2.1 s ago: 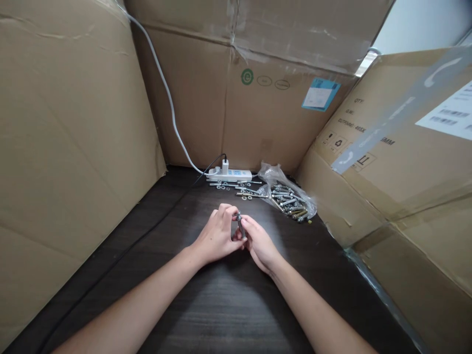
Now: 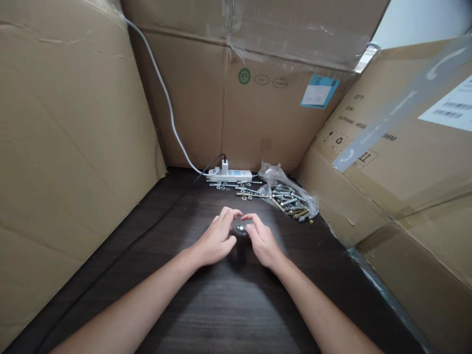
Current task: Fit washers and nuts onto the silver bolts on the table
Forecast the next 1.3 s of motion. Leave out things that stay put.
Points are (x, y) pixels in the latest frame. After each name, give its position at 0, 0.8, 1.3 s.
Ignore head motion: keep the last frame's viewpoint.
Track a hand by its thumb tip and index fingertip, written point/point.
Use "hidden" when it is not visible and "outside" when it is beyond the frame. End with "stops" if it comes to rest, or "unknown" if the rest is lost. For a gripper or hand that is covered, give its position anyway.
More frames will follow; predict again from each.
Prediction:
left hand: (234, 232)/(243, 223) (238, 232)/(244, 223) (244, 235)/(243, 237)
right hand: (248, 225)/(242, 222) (247, 223)/(243, 226) (244, 225)/(241, 232)

